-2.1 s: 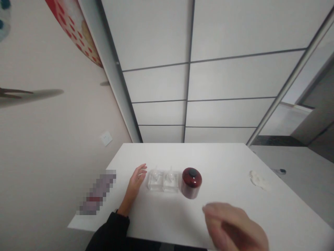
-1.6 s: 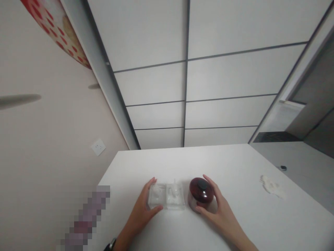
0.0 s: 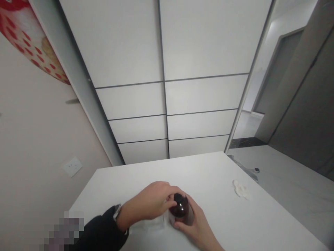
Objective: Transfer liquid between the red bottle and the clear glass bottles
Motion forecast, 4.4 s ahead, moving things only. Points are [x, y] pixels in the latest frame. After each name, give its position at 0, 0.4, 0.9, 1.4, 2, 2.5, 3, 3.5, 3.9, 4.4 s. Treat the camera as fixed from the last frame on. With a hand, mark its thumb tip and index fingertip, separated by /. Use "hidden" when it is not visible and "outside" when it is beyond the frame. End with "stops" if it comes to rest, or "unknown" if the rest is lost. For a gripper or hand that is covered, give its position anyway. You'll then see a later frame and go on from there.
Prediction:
small black bottle cap: [178, 199] [179, 199] [175, 171] [184, 180] [186, 180] [184, 183] stops
left hand: [177, 204]/[184, 200] [183, 208]/[180, 201] [176, 179]/[178, 172] [181, 183]/[187, 186] [184, 184]/[189, 183] [168, 173]/[172, 165] [137, 221]/[139, 204] [142, 231]/[138, 203] [145, 233]/[139, 200] [146, 232]/[139, 200]

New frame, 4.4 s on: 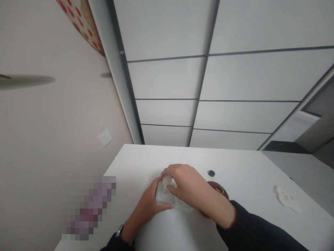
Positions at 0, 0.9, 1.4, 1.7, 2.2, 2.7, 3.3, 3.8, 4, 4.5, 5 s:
translucent white pump head: [168, 181] [164, 181] [167, 177] [167, 177] [182, 182] [182, 233] [172, 231] stops
translucent white pump head: [184, 188] [184, 188] [184, 188] [184, 188] [184, 188] [184, 188] [184, 188] [183, 185] [182, 186] [191, 180] [192, 179]
left hand: [172, 207]/[164, 178] [171, 205]/[165, 179] [170, 205]/[165, 179] [170, 205]/[165, 179] [170, 206]/[165, 180] [169, 205]/[164, 180] [173, 209]/[169, 176] [177, 210]/[179, 171] stops
right hand: [170, 185]/[160, 179] [169, 182]/[159, 176] [168, 182]/[162, 177] [168, 181]/[162, 178] [184, 185]/[178, 176] [184, 235]/[181, 232] [192, 227]/[185, 215] [183, 191]/[182, 185] [187, 188]/[183, 187] [191, 185]/[187, 180] [189, 184]/[187, 179]

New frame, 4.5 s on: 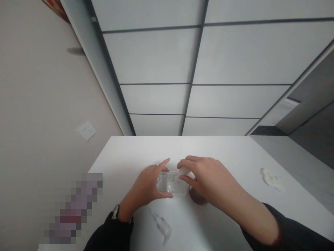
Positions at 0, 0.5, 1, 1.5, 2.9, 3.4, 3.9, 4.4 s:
translucent white pump head: [183, 172] [184, 171] [182, 172] [182, 172] [183, 221] [176, 208] stops
left hand: [169, 199]/[169, 160] [170, 200]/[170, 161] [141, 158]/[139, 170] [135, 161]/[127, 175] [135, 160]/[128, 174] [135, 160]/[128, 173] [135, 160]/[129, 173] [139, 159]/[132, 174]
right hand: [183, 177]/[179, 173] [181, 177]/[178, 172] [181, 175]/[180, 171] [180, 175]/[179, 172] [185, 229]/[186, 221] [185, 222]/[187, 205] [191, 223]/[187, 211] [200, 224]/[198, 243]

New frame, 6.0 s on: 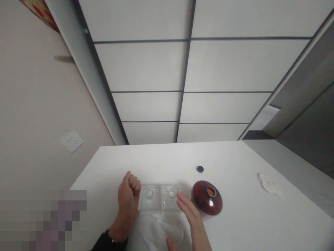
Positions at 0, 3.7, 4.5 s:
square clear glass bottle: [171, 198] [254, 195] [245, 191]
right hand: [166, 225]/[174, 197] [238, 207]/[244, 172] [239, 207]/[235, 172]

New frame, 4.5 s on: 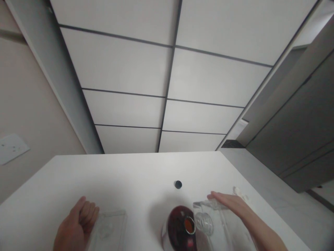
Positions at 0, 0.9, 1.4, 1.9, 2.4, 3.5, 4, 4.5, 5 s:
square clear glass bottle: [222, 229] [225, 234] [227, 235] [226, 236] [229, 234] [226, 232] [227, 230] stops
right hand: [215, 245]/[211, 199] [215, 245]/[210, 196] [217, 242]/[212, 196] [217, 244]/[212, 196] [218, 247]/[211, 197] [213, 241]/[204, 196] stops

